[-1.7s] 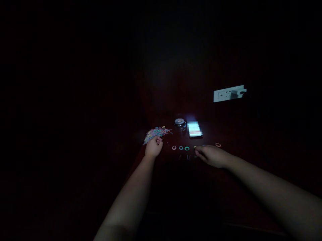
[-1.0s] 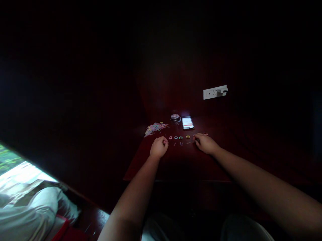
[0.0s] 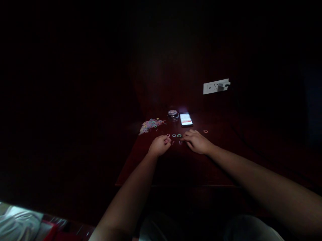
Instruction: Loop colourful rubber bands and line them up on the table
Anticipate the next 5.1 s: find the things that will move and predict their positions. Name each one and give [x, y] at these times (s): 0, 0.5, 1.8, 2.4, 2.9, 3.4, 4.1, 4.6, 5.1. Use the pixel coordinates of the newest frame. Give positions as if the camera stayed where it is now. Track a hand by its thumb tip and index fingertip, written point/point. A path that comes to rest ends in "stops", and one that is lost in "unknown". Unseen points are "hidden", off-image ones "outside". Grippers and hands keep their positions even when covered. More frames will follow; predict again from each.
right hand: [186, 141]/[180, 142] [182, 141]/[181, 143] [188, 142]/[181, 143] [186, 142]/[180, 144] [183, 143]/[181, 144] [183, 141]/[182, 142] [190, 139]/[184, 139] [191, 140]/[187, 142] [189, 142]/[187, 143]

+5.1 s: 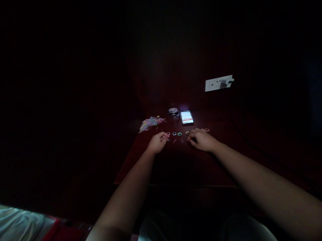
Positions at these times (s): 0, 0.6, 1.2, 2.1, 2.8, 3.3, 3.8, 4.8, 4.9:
left hand: [167, 139]/[169, 138] [167, 140]/[169, 139] [169, 142]/[171, 140] [169, 141]/[172, 139] [168, 140]/[171, 139] [169, 141]/[171, 140] [173, 145]/[176, 144] [163, 138]/[162, 133] [161, 138]/[158, 133]
right hand: [190, 141]/[188, 142] [191, 140]/[189, 141] [190, 140]/[189, 142] [190, 139]/[188, 139] [191, 139]/[189, 139] [191, 139]/[189, 140] [191, 139]/[189, 140] [194, 138]/[193, 137] [194, 138]/[195, 136]

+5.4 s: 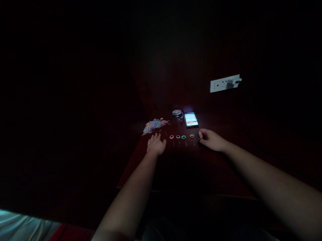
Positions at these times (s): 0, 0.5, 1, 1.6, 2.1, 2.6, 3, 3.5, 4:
left hand: [165, 140]/[160, 134] [167, 136]/[162, 131] [160, 134]/[160, 133] [160, 134]/[160, 134] [161, 135]/[160, 134] [161, 136]/[160, 134] [162, 133]/[161, 135] stops

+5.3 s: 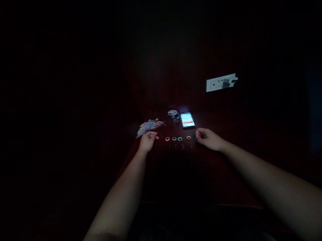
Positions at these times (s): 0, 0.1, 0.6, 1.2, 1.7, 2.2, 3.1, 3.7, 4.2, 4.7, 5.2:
thin purple rubber band: [158, 137] [158, 136] [157, 134] [158, 137] [160, 137] [159, 135] [162, 136] [163, 136] [166, 136] stops
left hand: [156, 133]/[157, 134] [156, 133]/[157, 133] [156, 133]/[158, 133] [157, 133]/[158, 132] [158, 134]/[157, 134] [158, 134]/[157, 135] [163, 136]/[162, 134] [164, 137]/[163, 133] [167, 137]/[166, 136] stops

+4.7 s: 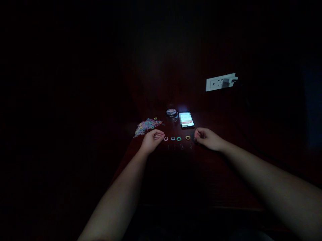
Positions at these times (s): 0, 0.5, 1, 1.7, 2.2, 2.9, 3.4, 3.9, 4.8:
thin purple rubber band: [165, 136] [166, 136] [165, 136] [179, 142] [182, 145] [182, 146] [182, 146] [183, 146] [185, 148]
left hand: [166, 137]/[164, 135] [166, 137]/[165, 136] [166, 136]/[165, 137] [179, 141]/[179, 141] [183, 144]/[183, 145] [168, 135]/[169, 135] [181, 150]/[183, 143] [183, 149]/[184, 143] [185, 152]/[185, 143]

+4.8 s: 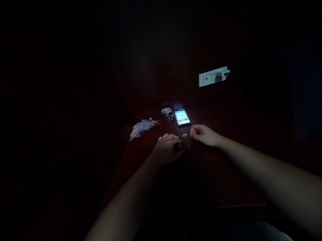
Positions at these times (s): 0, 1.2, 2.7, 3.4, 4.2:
left hand: [183, 151]/[182, 142] [176, 145]/[181, 144] [175, 147]/[183, 147] [165, 142]/[175, 141] [152, 141]/[151, 137]
right hand: [189, 137]/[192, 136] [189, 143]/[182, 146] [190, 144]/[182, 147] [191, 141]/[183, 143] [191, 139]/[187, 141]

